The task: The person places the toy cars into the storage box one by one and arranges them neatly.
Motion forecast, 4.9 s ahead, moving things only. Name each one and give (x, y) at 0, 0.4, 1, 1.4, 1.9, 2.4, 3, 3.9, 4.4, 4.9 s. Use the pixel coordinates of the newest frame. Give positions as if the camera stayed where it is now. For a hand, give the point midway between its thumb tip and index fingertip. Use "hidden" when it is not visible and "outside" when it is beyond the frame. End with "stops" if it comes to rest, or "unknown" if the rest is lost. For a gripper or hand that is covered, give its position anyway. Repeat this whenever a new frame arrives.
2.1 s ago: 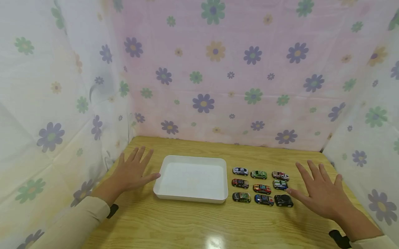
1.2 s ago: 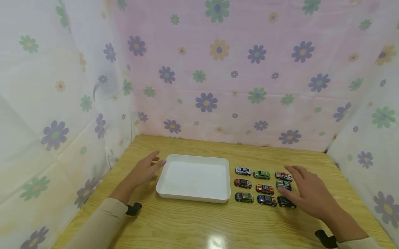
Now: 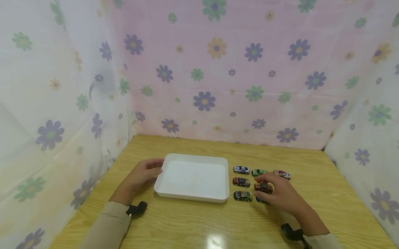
dark green patterned toy car: (243, 196) (243, 196) (243, 196) (242, 196) (243, 196) (242, 192) (240, 187) (215, 180) (201, 177) (188, 178)
right hand: (250, 186) (242, 191) (242, 195) (239, 196) (239, 195) (239, 192) (237, 187) (212, 180) (198, 178) (184, 178)

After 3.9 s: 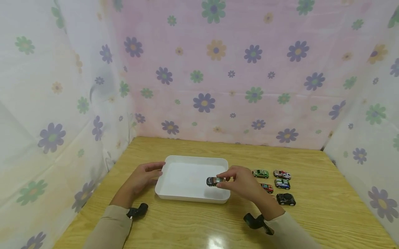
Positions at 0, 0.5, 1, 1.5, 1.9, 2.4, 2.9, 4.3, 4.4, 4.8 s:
dark green patterned toy car: (216, 181) (202, 179) (189, 180) (180, 183) (174, 185) (171, 188) stops
right hand: (213, 182) (199, 179) (185, 180) (176, 183) (171, 185) (167, 188) (167, 190) (183, 178) (185, 177) (201, 173)

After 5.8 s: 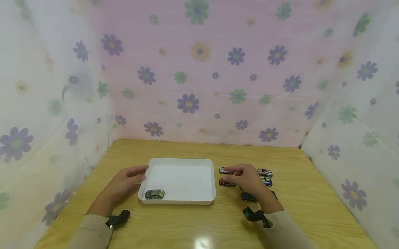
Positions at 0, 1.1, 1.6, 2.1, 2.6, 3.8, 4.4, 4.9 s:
red and black toy car: (227, 183) (227, 183) (227, 183) (227, 183) (227, 182) (226, 177) (217, 173) (205, 172)
right hand: (222, 174) (226, 176) (227, 177) (226, 179) (225, 182) (224, 177) (217, 175) (204, 173)

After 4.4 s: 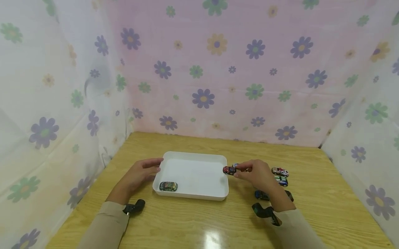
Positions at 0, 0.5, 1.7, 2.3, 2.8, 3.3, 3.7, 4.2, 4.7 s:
red and black toy car: (231, 170) (218, 168) (190, 167) (181, 165) (174, 167) (172, 169) (170, 173) stops
right hand: (230, 171) (217, 169) (190, 168) (180, 166) (172, 167) (170, 169) (168, 172) stops

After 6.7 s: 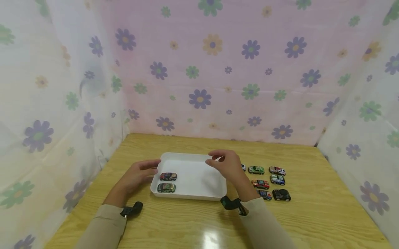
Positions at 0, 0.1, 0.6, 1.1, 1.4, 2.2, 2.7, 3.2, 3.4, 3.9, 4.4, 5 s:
white and blue toy car: (243, 167) (243, 167) (243, 167) (243, 167) (243, 167) (243, 167) (238, 167) (239, 167) (239, 167) (239, 165) (238, 161) (234, 157)
right hand: (203, 158) (207, 156) (226, 151) (238, 152) (239, 157) (236, 164) (236, 166) (236, 166) (236, 166) (237, 164) (236, 160) (232, 157)

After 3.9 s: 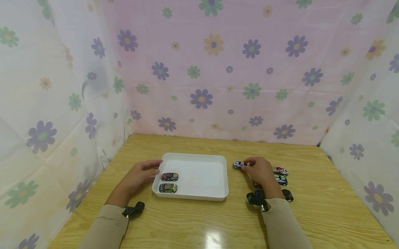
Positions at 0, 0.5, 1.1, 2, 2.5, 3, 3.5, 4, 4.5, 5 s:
white and blue toy car: (240, 165) (240, 161) (235, 157) (211, 151) (200, 152) (190, 154) (184, 159) (178, 164) (175, 166) (174, 168)
right hand: (238, 164) (237, 160) (234, 157) (209, 152) (198, 153) (188, 155) (182, 160) (176, 164) (174, 167) (172, 169)

